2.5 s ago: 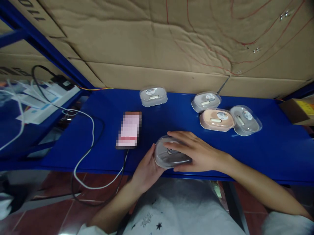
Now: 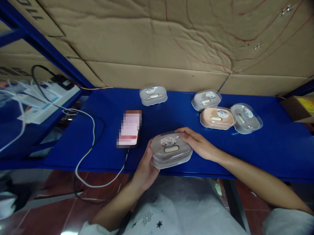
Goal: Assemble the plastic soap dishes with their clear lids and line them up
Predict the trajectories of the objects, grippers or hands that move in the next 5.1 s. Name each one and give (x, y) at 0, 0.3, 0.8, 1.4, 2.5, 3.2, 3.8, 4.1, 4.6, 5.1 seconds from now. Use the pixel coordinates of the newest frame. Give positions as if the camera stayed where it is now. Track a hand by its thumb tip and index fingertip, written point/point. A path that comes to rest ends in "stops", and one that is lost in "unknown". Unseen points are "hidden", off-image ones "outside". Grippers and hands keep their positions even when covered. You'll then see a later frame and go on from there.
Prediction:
clear soap dish lid with sticker: (171, 148) (170, 147) (171, 150) (182, 126) (180, 94) stops
grey soap dish tray: (171, 151) (170, 150) (171, 151) (181, 128) (180, 97) stops
clear soap dish lid with sticker: (153, 94) (153, 94) (153, 94) (153, 94) (166, 146) (175, 145) (189, 112) stops
grey soap dish tray: (153, 97) (153, 97) (153, 97) (153, 97) (167, 147) (175, 149) (173, 147) (176, 139) (179, 127) (182, 128)
cream soap dish base: hidden hidden hidden hidden hidden hidden hidden (172, 156) (178, 158) (176, 161)
left hand: (149, 144)/(159, 137) (150, 143)/(159, 136) (163, 157)/(157, 138) (167, 159)/(161, 140) (166, 161)/(168, 146) (173, 162)/(161, 136) (174, 162)/(159, 136) (175, 163)/(155, 136) (175, 170)/(174, 147) (168, 160)/(168, 143)
right hand: (180, 133)/(174, 132) (180, 136)/(173, 130) (178, 167)/(168, 135) (179, 138)/(178, 119) (180, 144)/(177, 137) (183, 161)/(174, 137) (183, 156)/(175, 146) (181, 155)/(179, 144) (181, 149)/(176, 137) (186, 150)/(174, 143)

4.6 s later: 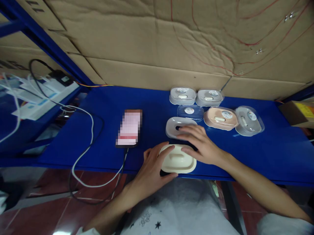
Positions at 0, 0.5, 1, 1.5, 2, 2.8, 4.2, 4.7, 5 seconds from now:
clear soap dish lid with sticker: (183, 95) (183, 95) (183, 95) (183, 95) (183, 95) (183, 95) (183, 95) (183, 95) (174, 96)
grey soap dish tray: (183, 97) (183, 97) (183, 97) (183, 97) (183, 97) (183, 97) (183, 97) (183, 97) (174, 98)
clear soap dish lid with sticker: (190, 113) (190, 113) (190, 113) (190, 113) (183, 125) (173, 148) (184, 126) (200, 114) (200, 115)
grey soap dish tray: (180, 128) (183, 129) (177, 136) (168, 145) (174, 151) (173, 151) (184, 129) (200, 116) (200, 117)
left hand: (174, 171)/(175, 148) (168, 160)/(168, 144) (161, 147)/(165, 144) (155, 142)/(161, 140) (158, 144)/(165, 143) (156, 141)/(166, 142) (161, 147)/(161, 132) (164, 152)/(168, 140) (165, 158)/(167, 144)
right hand: (181, 150)/(176, 138) (186, 151)/(175, 144) (187, 151)/(179, 141) (181, 162)/(171, 151) (185, 135)/(182, 121) (175, 167)/(173, 139) (181, 140)/(182, 120) (179, 114)/(185, 95) (171, 117)/(170, 102)

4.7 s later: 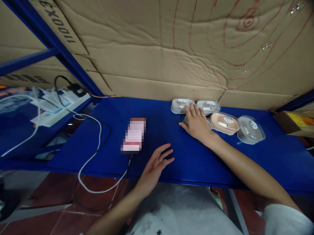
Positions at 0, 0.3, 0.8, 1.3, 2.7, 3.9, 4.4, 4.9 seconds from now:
clear soap dish lid with sticker: (182, 104) (175, 107) (176, 153) (178, 153) (189, 118) stops
grey soap dish tray: (182, 106) (175, 109) (176, 155) (178, 155) (176, 155) (188, 133) (184, 135) (172, 154)
clear soap dish lid with sticker: (199, 122) (169, 106) stops
grey soap dish tray: (199, 124) (169, 108) stops
left hand: (166, 157)/(170, 146) (167, 163)/(169, 150) (175, 170)/(170, 146) (175, 169)/(169, 145) (175, 170)/(164, 143) (172, 168)/(164, 143) (162, 154)/(174, 151) (160, 151)/(169, 147)
right hand: (180, 122)/(185, 106) (173, 125)/(171, 112) (194, 142)/(195, 142) (190, 145)/(185, 134) (186, 163)/(179, 153) (181, 172)/(173, 151) (187, 148)/(182, 139) (178, 173)/(171, 162)

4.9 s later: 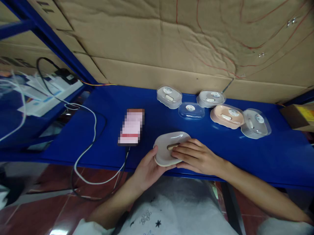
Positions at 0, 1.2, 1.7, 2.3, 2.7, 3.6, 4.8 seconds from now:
clear soap dish lid with sticker: (191, 110) (176, 149) (175, 151) (177, 150) (176, 125) (162, 110) (162, 110)
grey soap dish tray: (172, 148) (176, 152) (175, 153) (177, 152) (176, 127) (162, 112) (162, 112)
clear soap dish lid with sticker: (228, 115) (228, 115) (228, 115) (228, 115) (228, 115) (195, 142) (193, 113)
peach soap dish tray: (227, 117) (227, 117) (227, 117) (227, 117) (227, 117) (194, 144) (181, 149)
left hand: (160, 145)/(169, 140) (158, 141)/(172, 143) (160, 145)/(171, 144) (161, 144)/(172, 142) (164, 148)/(171, 138) (179, 172)/(174, 144) (176, 171)/(162, 137)
right hand: (178, 167)/(170, 156) (185, 168)/(176, 145) (181, 170)/(173, 145) (181, 169)/(173, 142) (177, 140)/(173, 119) (197, 159)/(189, 141) (188, 166)/(178, 146)

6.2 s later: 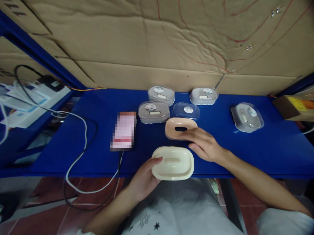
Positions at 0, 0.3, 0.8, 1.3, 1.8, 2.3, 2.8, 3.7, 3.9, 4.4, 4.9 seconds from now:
clear soap dish lid with sticker: (186, 111) (186, 111) (186, 111) (185, 118) (167, 149) (166, 148) (177, 134) (191, 105) stops
peach soap dish tray: (181, 129) (176, 130) (164, 150) (169, 153) (167, 152) (165, 151) (177, 136) (191, 107) stops
clear soap dish lid with sticker: (248, 116) (248, 116) (248, 116) (248, 116) (248, 116) (248, 116) (248, 116) (239, 126) (219, 138) (186, 140) (180, 123)
grey soap dish tray: (247, 118) (247, 118) (247, 118) (247, 118) (247, 118) (247, 118) (247, 118) (238, 129) (219, 140) (185, 162) (178, 153)
left hand: (164, 158)/(171, 152) (153, 148)/(164, 148) (151, 145)/(164, 142) (154, 147)/(164, 145) (151, 144)/(169, 142) (149, 143)/(165, 140) (152, 143)/(167, 138) (163, 154)/(172, 151) (171, 170)/(174, 153) (177, 180)/(175, 149) (174, 172)/(172, 156)
right hand: (186, 149)/(177, 138) (183, 142)/(177, 134) (175, 166)/(164, 158) (184, 132)/(184, 114) (177, 163)/(169, 143) (173, 166)/(165, 144) (184, 148)/(177, 130) (229, 125)/(235, 114) (216, 145)/(215, 130) (188, 152)/(182, 139) (183, 174)/(176, 155)

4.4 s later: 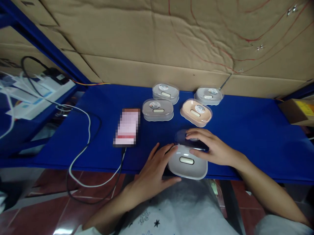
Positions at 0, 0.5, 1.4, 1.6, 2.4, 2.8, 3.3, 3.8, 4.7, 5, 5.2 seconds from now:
clear soap dish lid with sticker: (191, 139) (186, 122) (186, 122) (186, 122) (186, 122) (186, 122) (186, 122) (186, 122) (174, 145) stops
grey soap dish tray: (187, 162) (181, 152) (182, 141) (180, 142) (184, 140) (178, 156) (171, 147) (168, 144) (174, 148) stops
cream soap dish base: hidden hidden (184, 181) (184, 179) (162, 154) (143, 136) hidden hidden hidden hidden hidden
left hand: (179, 179)/(179, 148) (176, 171)/(175, 154) (172, 202)/(173, 195) (166, 199)/(167, 196) (144, 153)/(147, 139) (122, 143)/(129, 129) (156, 151)/(159, 136) (154, 142)/(160, 134) (154, 143)/(166, 139) (159, 146)/(161, 136) (156, 144)/(164, 136)
right hand: (191, 151)/(185, 138) (185, 173)/(179, 154) (182, 160)/(178, 144) (188, 156)/(178, 145) (190, 164)/(180, 139) (185, 173)/(178, 161) (180, 160)/(171, 151) (182, 159)/(171, 150) (181, 163)/(174, 142) (177, 164)/(170, 148) (182, 161)/(175, 143)

